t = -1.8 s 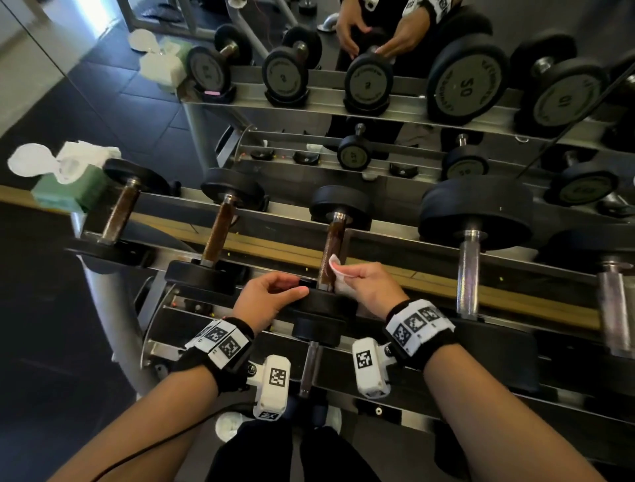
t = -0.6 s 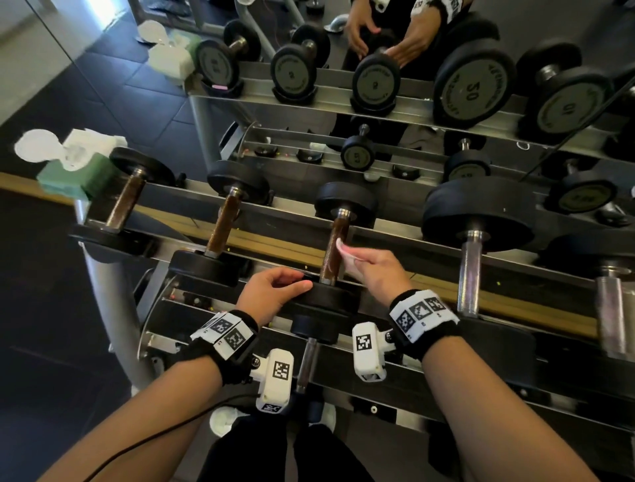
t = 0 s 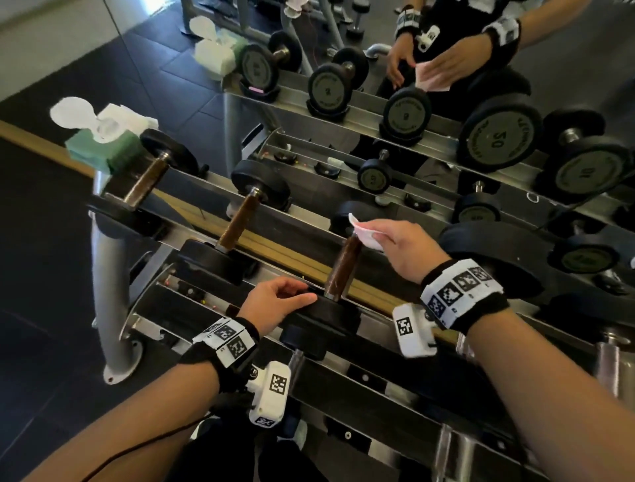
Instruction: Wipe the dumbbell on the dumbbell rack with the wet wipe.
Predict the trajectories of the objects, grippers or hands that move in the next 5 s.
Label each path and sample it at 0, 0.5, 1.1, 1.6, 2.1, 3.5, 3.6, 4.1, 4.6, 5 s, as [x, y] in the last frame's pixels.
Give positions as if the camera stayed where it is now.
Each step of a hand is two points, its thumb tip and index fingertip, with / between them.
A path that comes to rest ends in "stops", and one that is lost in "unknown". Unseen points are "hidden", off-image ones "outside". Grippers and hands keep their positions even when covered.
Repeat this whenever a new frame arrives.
white wet wipe: [366, 234] [342, 247] [343, 248] [344, 245] [333, 250] [330, 281] [329, 283] [330, 270] [338, 259] [326, 271]
right hand: [376, 233]/[357, 228] [351, 250]/[337, 244] [360, 265]/[341, 265] [413, 256]/[386, 251] [353, 263]/[341, 255] [350, 291]/[317, 291] [355, 284]/[320, 283] [355, 272]/[324, 265] [338, 266]/[321, 259] [339, 278]/[314, 269]

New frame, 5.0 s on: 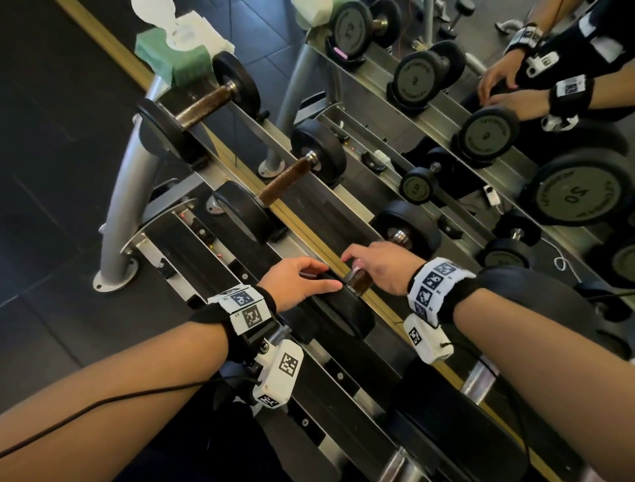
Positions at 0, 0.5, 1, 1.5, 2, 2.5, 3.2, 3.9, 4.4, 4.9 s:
white wet wipe: [356, 264] [355, 268] [358, 266] [360, 262] [361, 277] [406, 294] [389, 280] [396, 275] [380, 289] [375, 299]
right hand: [367, 276]/[344, 258] [364, 272]/[341, 258] [374, 277]/[348, 258] [370, 269]/[353, 257] [373, 292]/[354, 281] [429, 291]/[422, 276] [392, 264]/[397, 261] [397, 282]/[417, 257] [389, 289]/[410, 266] [378, 303]/[397, 265]

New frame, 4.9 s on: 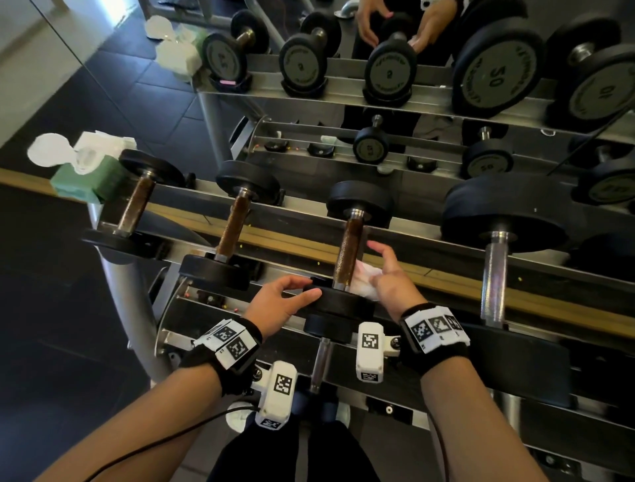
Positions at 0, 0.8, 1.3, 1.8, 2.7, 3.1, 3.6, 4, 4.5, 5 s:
white wet wipe: [364, 280] [364, 256] [369, 245] [373, 260] [383, 240] [360, 276] [365, 288] [466, 267] [568, 285] [530, 275]
left hand: [316, 295]/[313, 283] [315, 295]/[313, 283] [315, 294]/[313, 281] [317, 294]/[313, 283] [316, 294]/[313, 282] [320, 292]/[314, 282] [319, 291]/[309, 278] [373, 282]/[365, 260] [490, 316]/[481, 304] [513, 335]/[473, 307]
right hand: [369, 281]/[366, 240] [363, 244]/[365, 227] [371, 237]/[359, 228] [381, 249]/[364, 242] [388, 237]/[374, 230] [363, 272]/[349, 267] [351, 282]/[366, 277] [471, 249]/[463, 249] [584, 271]/[575, 264] [538, 263]/[534, 255]

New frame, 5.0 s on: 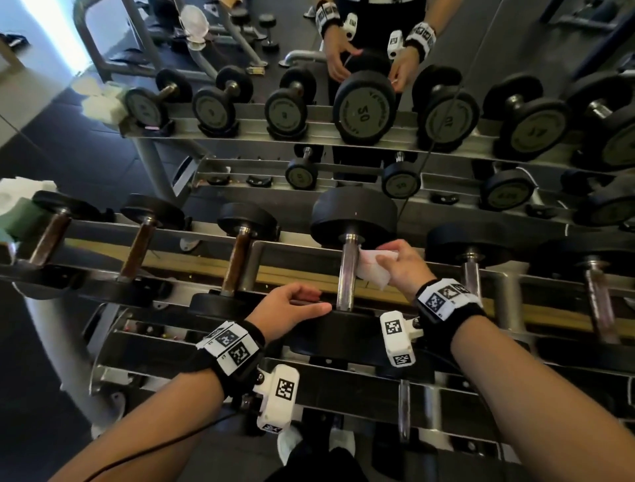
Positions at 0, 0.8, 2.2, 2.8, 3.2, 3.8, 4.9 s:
white wet wipe: [374, 267] [375, 267] [379, 282] [353, 299] [357, 242] [339, 274] [341, 268]
right hand: [377, 257]/[376, 251] [368, 264]/[359, 249] [377, 274]/[366, 274] [354, 301]/[343, 303] [362, 259]/[351, 258] [371, 285]/[333, 289] [383, 278]/[350, 276]

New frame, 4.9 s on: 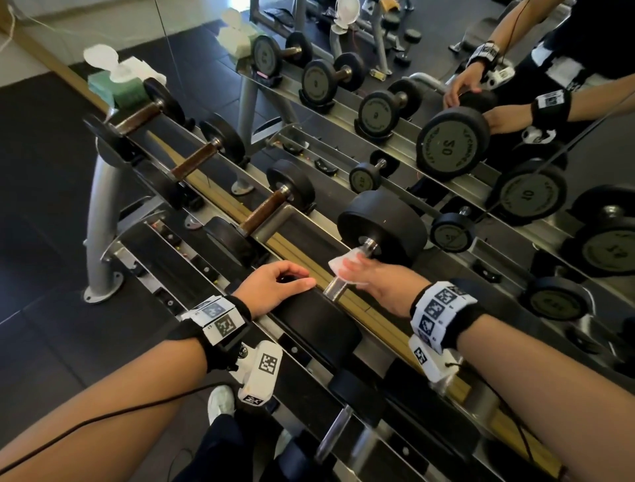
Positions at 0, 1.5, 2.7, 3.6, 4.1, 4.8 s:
white wet wipe: [346, 263] [344, 268] [333, 274] [330, 280] [334, 278] [381, 301]
right hand: [377, 293]/[350, 276] [340, 268]/[330, 256] [351, 292]/[324, 272] [340, 299]/[324, 286] [345, 291]/[326, 281] [397, 296]/[388, 282]

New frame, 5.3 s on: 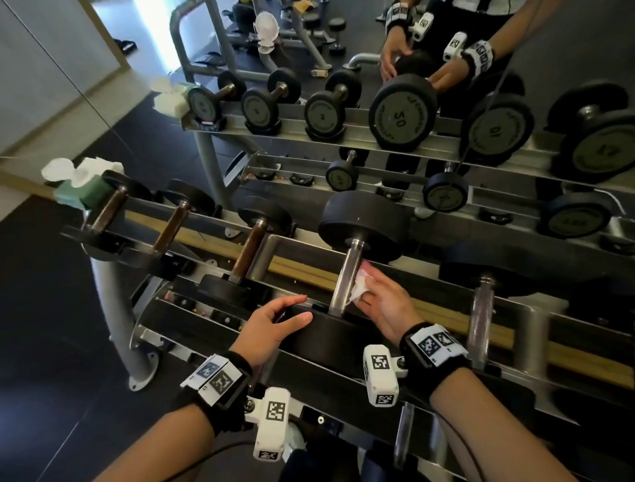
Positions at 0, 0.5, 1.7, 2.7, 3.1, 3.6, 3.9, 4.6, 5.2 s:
white wet wipe: [359, 286] [358, 291] [382, 287] [362, 296] [363, 295] [364, 267] [340, 302] [332, 300] [411, 296]
left hand: [306, 317]/[307, 296] [305, 318]/[307, 296] [304, 318]/[306, 297] [304, 318]/[305, 295] [304, 318]/[306, 296] [305, 318]/[307, 299] [307, 317]/[308, 299] [309, 317]/[310, 305] [316, 315]/[328, 299]
right hand: [364, 280]/[359, 264] [361, 298]/[359, 269] [380, 282]/[374, 267] [363, 296]/[355, 282] [362, 299]/[353, 280] [369, 282]/[355, 272] [352, 313]/[339, 314] [342, 303]/[329, 303] [415, 284]/[407, 282]

